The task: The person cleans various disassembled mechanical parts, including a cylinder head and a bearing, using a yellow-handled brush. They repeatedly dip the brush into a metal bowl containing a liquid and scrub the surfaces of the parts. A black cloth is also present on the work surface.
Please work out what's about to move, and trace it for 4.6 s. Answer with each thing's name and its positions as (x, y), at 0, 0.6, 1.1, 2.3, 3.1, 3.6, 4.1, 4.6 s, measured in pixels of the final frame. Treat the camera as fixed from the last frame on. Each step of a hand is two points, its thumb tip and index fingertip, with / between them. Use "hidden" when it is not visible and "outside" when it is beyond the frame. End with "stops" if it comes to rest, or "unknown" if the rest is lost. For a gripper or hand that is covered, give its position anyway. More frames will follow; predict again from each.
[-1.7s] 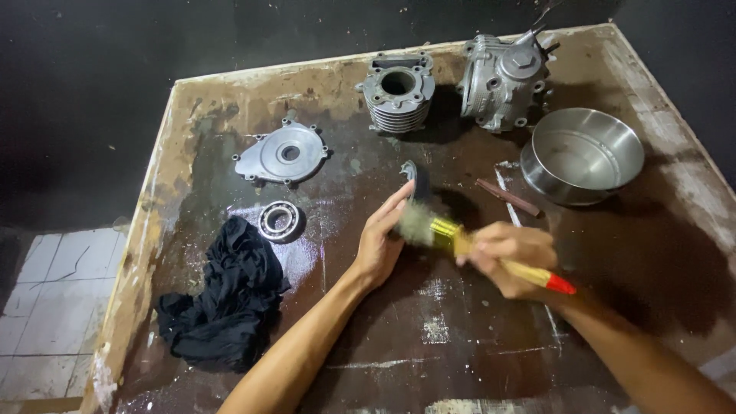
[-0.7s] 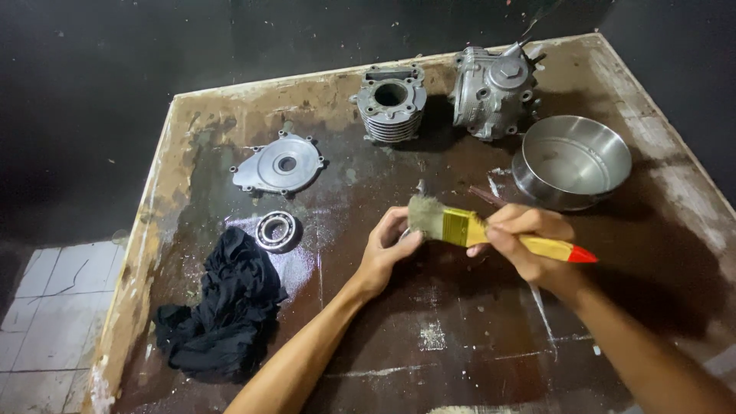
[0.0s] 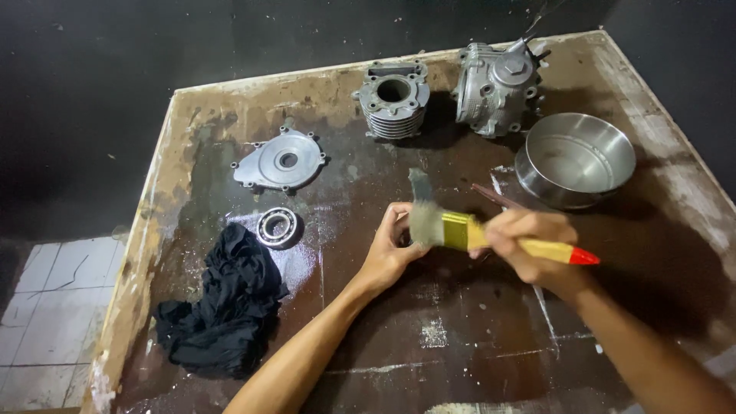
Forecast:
yellow paintbrush with red tip: (492, 238) (492, 244) (507, 229) (628, 146) (481, 235) (492, 226) (500, 218) (505, 205)
curved metal brake shoe: (419, 205) (418, 208) (418, 213) (403, 213) (409, 222) (420, 226) (422, 207) (435, 209)
left hand: (432, 244)/(420, 211) (429, 244)/(416, 211) (431, 240)/(416, 227) (408, 222)/(404, 188) (405, 222)/(404, 182) (433, 237)/(428, 199) (424, 224)/(418, 186) (435, 232)/(429, 190)
right hand: (497, 234)/(506, 239) (497, 234)/(507, 239) (513, 224)/(521, 229) (633, 129)/(640, 139) (483, 234)/(497, 233) (492, 220)/(506, 225) (501, 213)/(514, 218) (505, 194)/(509, 199)

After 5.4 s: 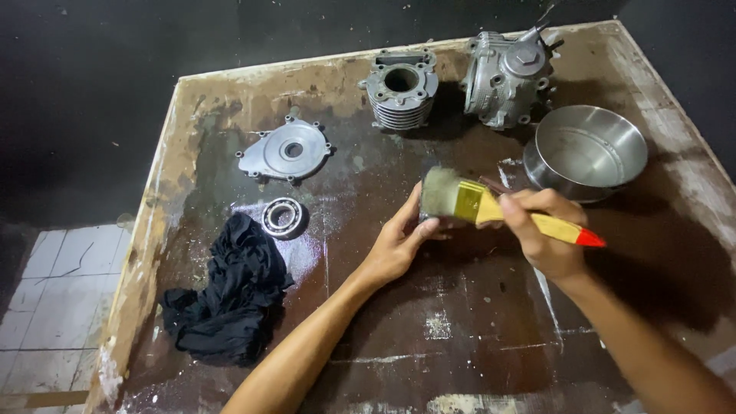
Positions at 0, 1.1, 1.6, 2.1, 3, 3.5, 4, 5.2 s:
yellow paintbrush with red tip: (505, 212) (511, 206) (503, 218) (495, 230) (508, 209) (497, 218) (509, 197) (493, 217)
curved metal brake shoe: (428, 209) (434, 203) (429, 192) (429, 187) (431, 194) (430, 196) (427, 194) (410, 196)
left hand: (434, 221)/(425, 178) (431, 220)/(431, 185) (422, 218)/(419, 183) (414, 212)/(422, 182) (418, 214)/(429, 190) (411, 208)/(425, 191) (406, 205)/(412, 199) (412, 206)/(405, 179)
right hand: (507, 202)/(515, 212) (512, 197)/(516, 203) (503, 215)/(509, 220) (490, 224)/(498, 231) (513, 205)/(517, 208) (498, 218)/(500, 216) (511, 195)/(515, 201) (493, 216)/(495, 217)

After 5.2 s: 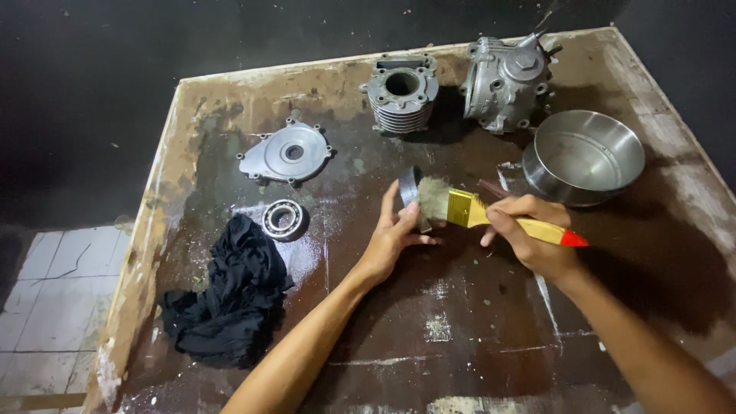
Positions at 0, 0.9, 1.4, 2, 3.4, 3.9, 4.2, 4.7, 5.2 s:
yellow paintbrush with red tip: (495, 217) (497, 215) (497, 216) (493, 220) (590, 130) (471, 207) (475, 205) (489, 211) (497, 202)
curved metal brake shoe: (411, 195) (407, 196) (406, 191) (401, 183) (406, 179) (410, 199) (408, 189) (420, 199) (417, 192)
left hand: (413, 206)/(406, 179) (409, 204)/(407, 199) (400, 193)/(413, 195) (384, 192)/(408, 183) (400, 193)/(410, 189) (398, 196)/(414, 191) (393, 192)/(415, 191) (409, 199)/(425, 192) (405, 201)/(420, 192)
right hand: (494, 216)/(496, 217) (495, 212)/(500, 214) (493, 213)/(494, 215) (490, 219)/(497, 219) (602, 114)/(601, 127) (471, 203)/(474, 205) (476, 203)/(477, 205) (491, 208)/(491, 210) (493, 202)/(492, 204)

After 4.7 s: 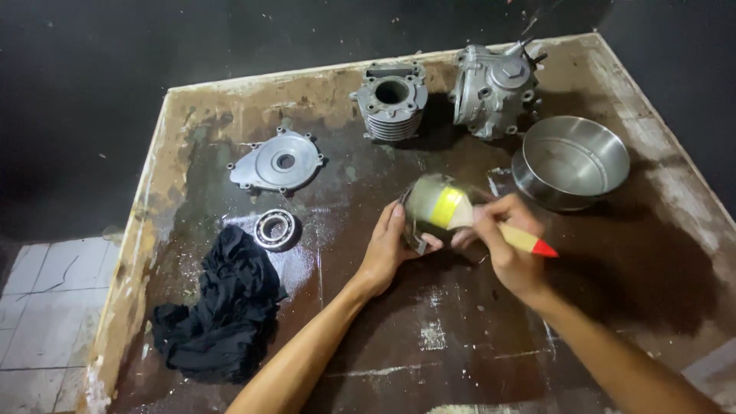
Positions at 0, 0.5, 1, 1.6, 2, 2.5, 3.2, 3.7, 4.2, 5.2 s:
yellow paintbrush with red tip: (478, 219) (486, 209) (467, 231) (464, 227) (473, 225) (481, 225) (460, 240) (468, 238) (455, 248) (460, 244)
curved metal brake shoe: (411, 207) (407, 201) (399, 192) (400, 190) (400, 189) (409, 208) (400, 200) (406, 200) (403, 195) (401, 196)
left hand: (399, 207)/(415, 200) (395, 209)/(410, 200) (386, 204)/(399, 191) (393, 207)/(404, 190) (391, 206)/(401, 188) (396, 208)/(416, 193) (380, 201)/(404, 188) (384, 204)/(408, 210) (380, 194)/(410, 193) (380, 197)/(413, 199)
right hand: (480, 215)/(480, 218) (482, 210)/(481, 212) (470, 221)/(471, 222) (475, 216)/(480, 218) (478, 216)/(484, 220) (482, 222)/(486, 223) (465, 233)/(470, 235) (465, 238)/(467, 239) (458, 238)/(462, 238) (466, 235)/(469, 238)

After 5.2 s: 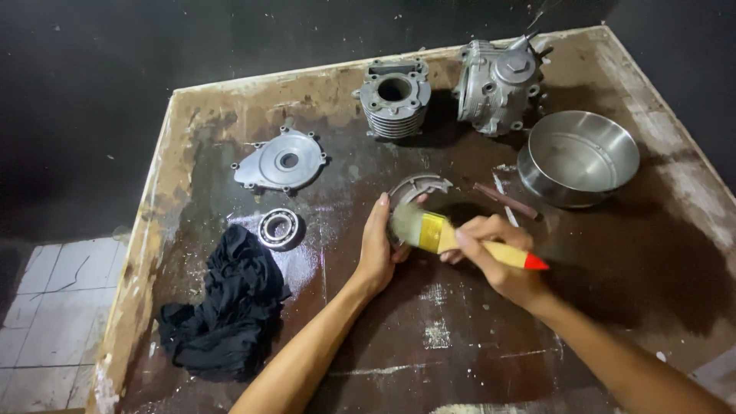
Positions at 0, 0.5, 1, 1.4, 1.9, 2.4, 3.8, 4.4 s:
yellow paintbrush with red tip: (462, 241) (461, 245) (487, 216) (472, 224) (469, 237) (479, 218) (458, 234) (461, 244)
left hand: (382, 195)/(416, 196) (381, 196)/(410, 194) (387, 197)/(414, 207) (386, 197)/(409, 194) (388, 197)/(411, 200) (388, 200)/(404, 188) stops
right hand: (469, 233)/(472, 236) (463, 241)/(466, 244) (485, 218)/(487, 219) (474, 224)/(479, 224) (470, 233)/(476, 236) (486, 215)/(491, 216) (461, 231)/(465, 232) (466, 233)/(470, 235)

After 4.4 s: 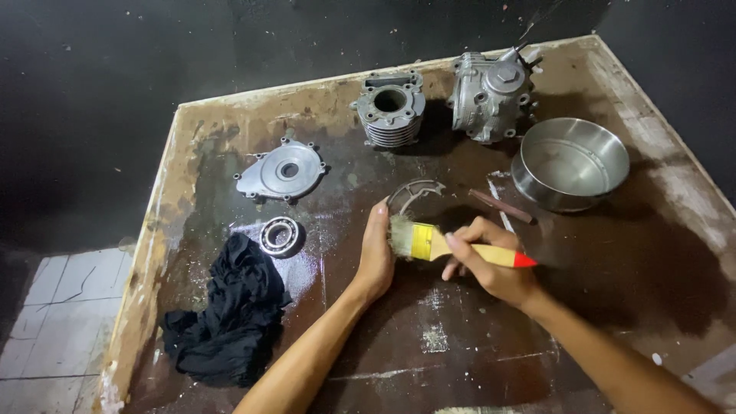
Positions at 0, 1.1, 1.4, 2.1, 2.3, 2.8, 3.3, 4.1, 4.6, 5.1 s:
yellow paintbrush with red tip: (455, 247) (623, 142) (510, 178) (453, 230) (466, 214) (446, 233) (444, 241) (447, 244) (462, 226) (465, 223)
right hand: (460, 236)/(464, 239) (632, 130)/(636, 135) (510, 166)/(515, 172) (452, 220)/(458, 228) (463, 211)/(468, 217) (450, 227)/(455, 231) (442, 238)/(451, 239) (445, 237)/(453, 237) (456, 228)/(463, 229) (464, 221)/(472, 222)

